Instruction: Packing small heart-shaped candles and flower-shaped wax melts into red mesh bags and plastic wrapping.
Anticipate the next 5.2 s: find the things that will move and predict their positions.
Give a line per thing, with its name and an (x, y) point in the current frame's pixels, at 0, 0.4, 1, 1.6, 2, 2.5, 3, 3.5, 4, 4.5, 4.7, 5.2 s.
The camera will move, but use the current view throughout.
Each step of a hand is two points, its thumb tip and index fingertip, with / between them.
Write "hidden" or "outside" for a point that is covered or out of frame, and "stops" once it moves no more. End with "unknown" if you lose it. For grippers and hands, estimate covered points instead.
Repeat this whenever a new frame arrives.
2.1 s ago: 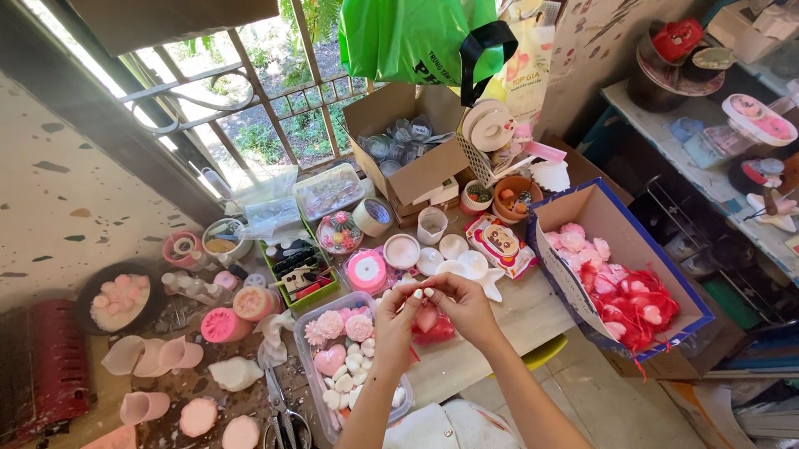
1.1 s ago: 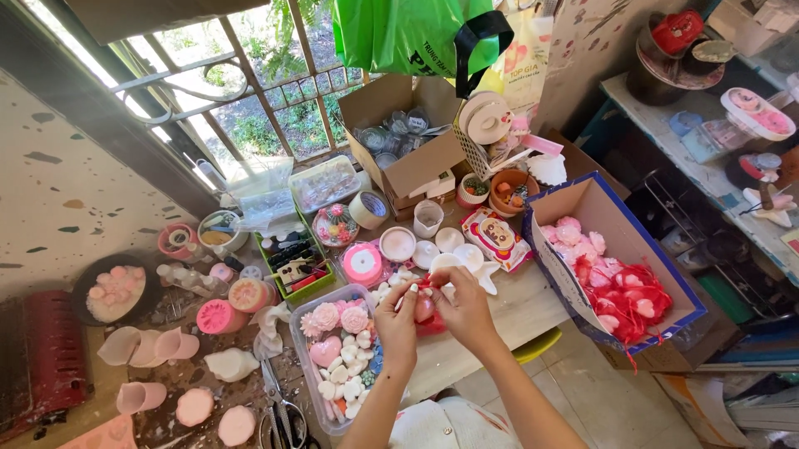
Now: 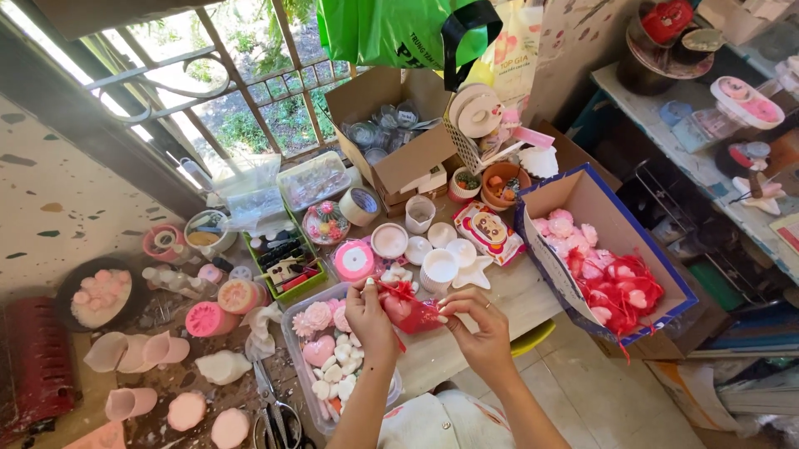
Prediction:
red mesh bag with heart candle: (401, 308) (416, 310) (561, 307) hidden hidden hidden hidden hidden hidden hidden hidden hidden
red mesh drawstring bag: (398, 342) (398, 342) (398, 342) (398, 342) (384, 316) (285, 318) (253, 360) (247, 350) (306, 325) (392, 301) (406, 305) (419, 315)
white heart-shaped candle: hidden hidden hidden hidden hidden hidden hidden (362, 340) (362, 293) (409, 284) (418, 275) (428, 292)
left hand: (369, 282)/(378, 282) (369, 289)/(371, 288) (392, 292)/(388, 278) (310, 315)/(310, 308) (339, 345)/(337, 343) (284, 324)/(288, 320) (256, 358)/(250, 355) (285, 349)/(258, 337) (337, 318)/(317, 288) (397, 299)/(391, 274) (417, 296)/(409, 274) (415, 280)/(419, 273)
right hand: (440, 317)/(446, 313) (449, 328)/(455, 328) (562, 303)/(562, 297) (452, 313)/(454, 311) (389, 326)/(390, 320) (372, 345)/(365, 336) (359, 343)/(370, 336) (356, 343)/(364, 332) (378, 296)/(372, 277) (418, 287)/(420, 273) (427, 278)/(431, 270) (432, 288)/(435, 283)

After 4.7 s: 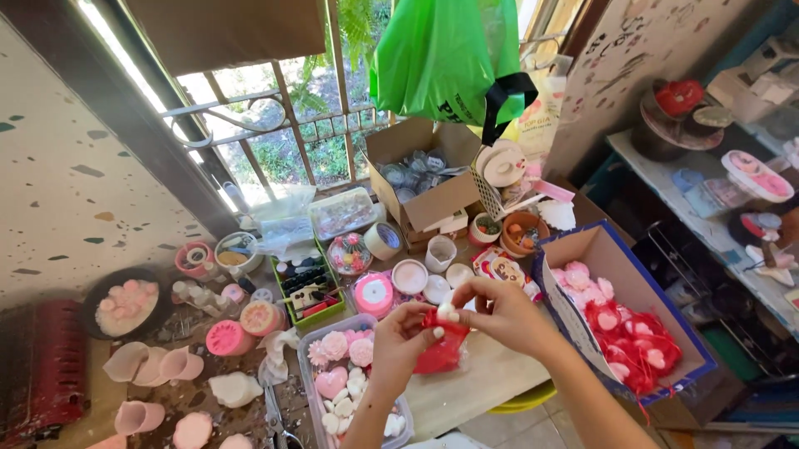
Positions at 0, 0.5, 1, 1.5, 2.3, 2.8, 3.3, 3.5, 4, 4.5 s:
red mesh drawstring bag: (444, 338) (455, 348) (455, 354) (456, 350) (440, 350) (444, 362) (448, 376) (446, 377) (452, 370) (446, 362)
white heart-shaped candle: (447, 313) (455, 330) (454, 349) (454, 349) (438, 345) (442, 358) (445, 363) (446, 365) (448, 370) (443, 362)
left hand: (443, 334)/(437, 311) (442, 318)/(445, 312) (438, 320)/(445, 316) (424, 317)/(437, 313) (396, 320)/(409, 320) (406, 324)/(421, 323) (432, 331)/(435, 317) (429, 334)/(432, 323) (443, 348)/(446, 332) (432, 336)/(440, 320)
right hand: (455, 316)/(460, 309) (461, 326)/(463, 322) (458, 333)/(455, 323) (478, 318)/(475, 313) (507, 321)/(499, 313) (447, 332)/(447, 321) (433, 331)/(433, 319) (432, 330)/(433, 321) (447, 312)/(447, 311) (454, 332)/(451, 330)

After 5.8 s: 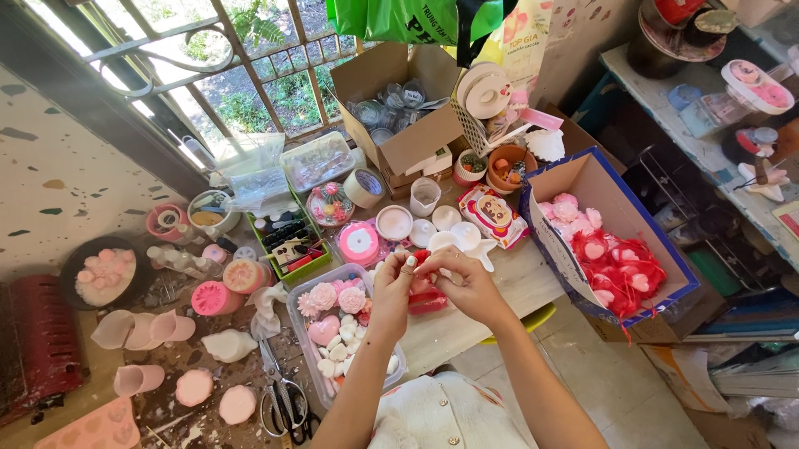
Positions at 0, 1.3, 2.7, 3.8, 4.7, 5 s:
red mesh drawstring bag: hidden hidden hidden hidden (488, 285) (451, 286)
plastic packet of red mesh bags: (428, 302) (428, 302) (428, 302) (428, 292) (410, 283) (411, 285)
left hand: (411, 259)/(417, 259) (367, 255)/(374, 257) (341, 273)/(345, 269) (420, 304)/(415, 281) (388, 280)/(409, 297) (426, 294)/(434, 299)
right hand: (433, 280)/(424, 269) (458, 295)/(459, 293) (471, 289)/(475, 281) (463, 302)/(461, 287) (510, 278)/(506, 281) (469, 281)/(475, 275)

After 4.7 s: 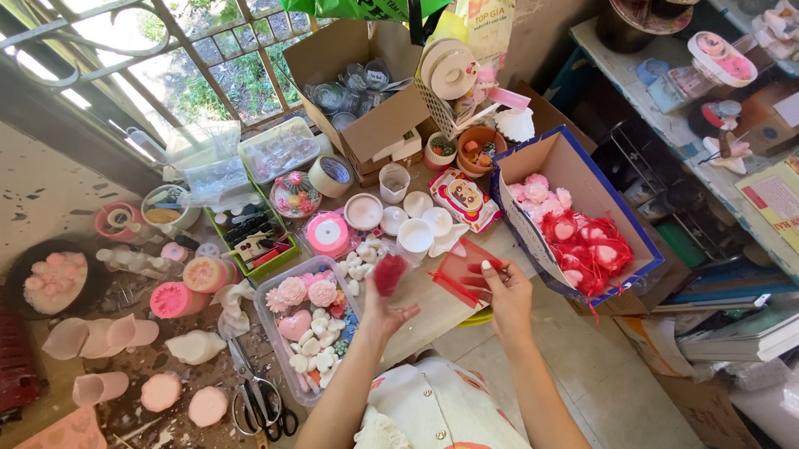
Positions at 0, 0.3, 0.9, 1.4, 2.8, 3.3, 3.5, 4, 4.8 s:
red mesh drawstring bag: (466, 272) (429, 275) (352, 301) (305, 323) (380, 280) (397, 271) (412, 290) (419, 282) (413, 284)
white heart-shaped candle: hidden hidden hidden hidden (390, 263) (404, 273) (409, 276) (414, 277) (408, 283)
left hand: (367, 272)/(389, 287) (405, 284)/(414, 289) (346, 303)/(343, 317) (317, 330)/(289, 311) (397, 281)/(368, 257) (414, 276)/(389, 256) (425, 288)/(387, 247) (407, 267)/(410, 260) (373, 259)/(387, 267)
right hand: (488, 264)/(484, 266) (447, 269)/(453, 262) (362, 310)/(343, 300) (374, 353)/(364, 347) (395, 275)/(396, 255) (398, 284)/(403, 275) (419, 265)/(420, 264) (436, 248)/(432, 245) (454, 260)/(448, 262)

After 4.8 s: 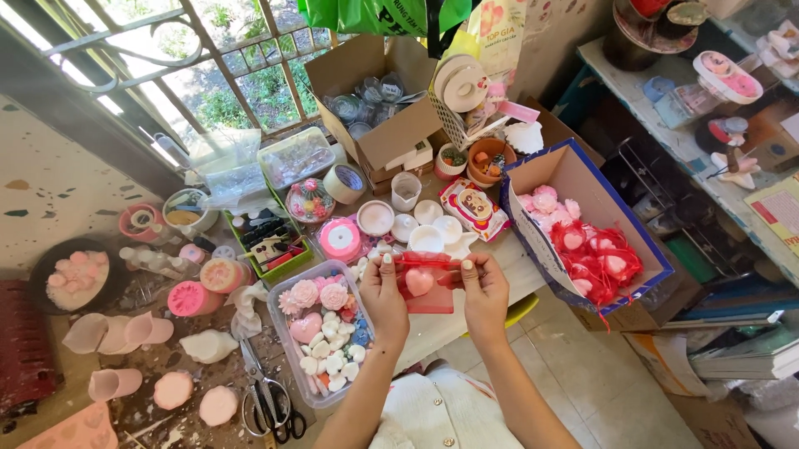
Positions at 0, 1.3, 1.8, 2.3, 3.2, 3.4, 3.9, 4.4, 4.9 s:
white heart-shaped candle: (419, 282) (428, 296) (428, 292) (431, 291) hidden hidden (426, 297) (429, 295) (432, 294)
left hand: (387, 257)/(399, 266) (380, 253)/(394, 258) (414, 262)/(419, 261) (421, 266)/(429, 269) (423, 279)/(422, 274) (424, 279)/(422, 275) (417, 269)/(427, 280) stops
right hand: (465, 261)/(460, 263) (427, 291)/(433, 270) (442, 271)/(444, 259) (444, 270)/(446, 255) (428, 277)/(426, 267) (430, 271)/(430, 269) (428, 276)/(426, 268) (437, 266)/(438, 266) (438, 270)/(437, 264)

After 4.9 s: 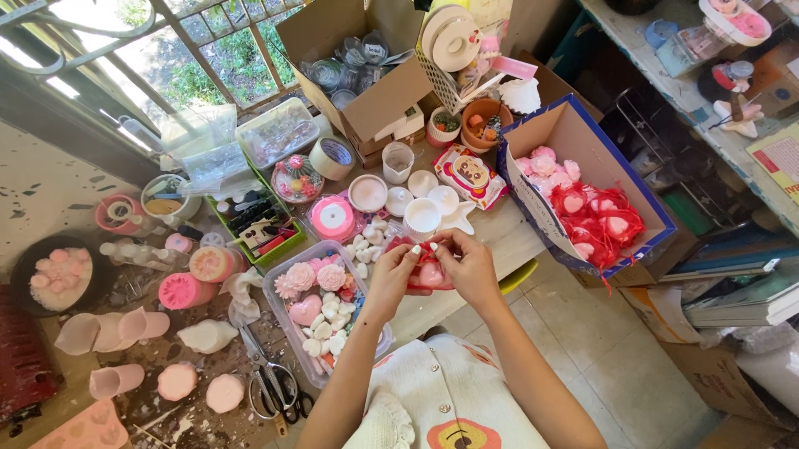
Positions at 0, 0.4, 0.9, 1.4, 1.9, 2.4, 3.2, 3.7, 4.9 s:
red mesh drawstring bag: (429, 271) (424, 275) (428, 275) (429, 273) (421, 266) (429, 265) (611, 218) hidden hidden
plastic packet of red mesh bags: (399, 246) (399, 246) (399, 246) (399, 246) (399, 246) (399, 246) (399, 246) (392, 252) (404, 284)
white heart-shaped candle: (431, 274) (424, 279) (428, 277) (429, 276) (419, 270) (426, 268) (613, 219) hidden hidden
left hand: (413, 248)/(425, 255) (420, 255)/(419, 259) (418, 251)/(421, 257) (414, 246)/(421, 252) (393, 239)/(398, 245) (391, 234)/(391, 244) (345, 243)/(347, 240) (335, 282)/(334, 279) (390, 290)/(381, 265)
right hand: (436, 249)/(434, 243) (432, 266)/(427, 255) (433, 258)/(432, 252) (436, 259)/(436, 252) (461, 257)/(462, 253) (478, 259)/(480, 255) (607, 213)/(635, 199) (398, 249)/(401, 223) (448, 282)/(453, 260)

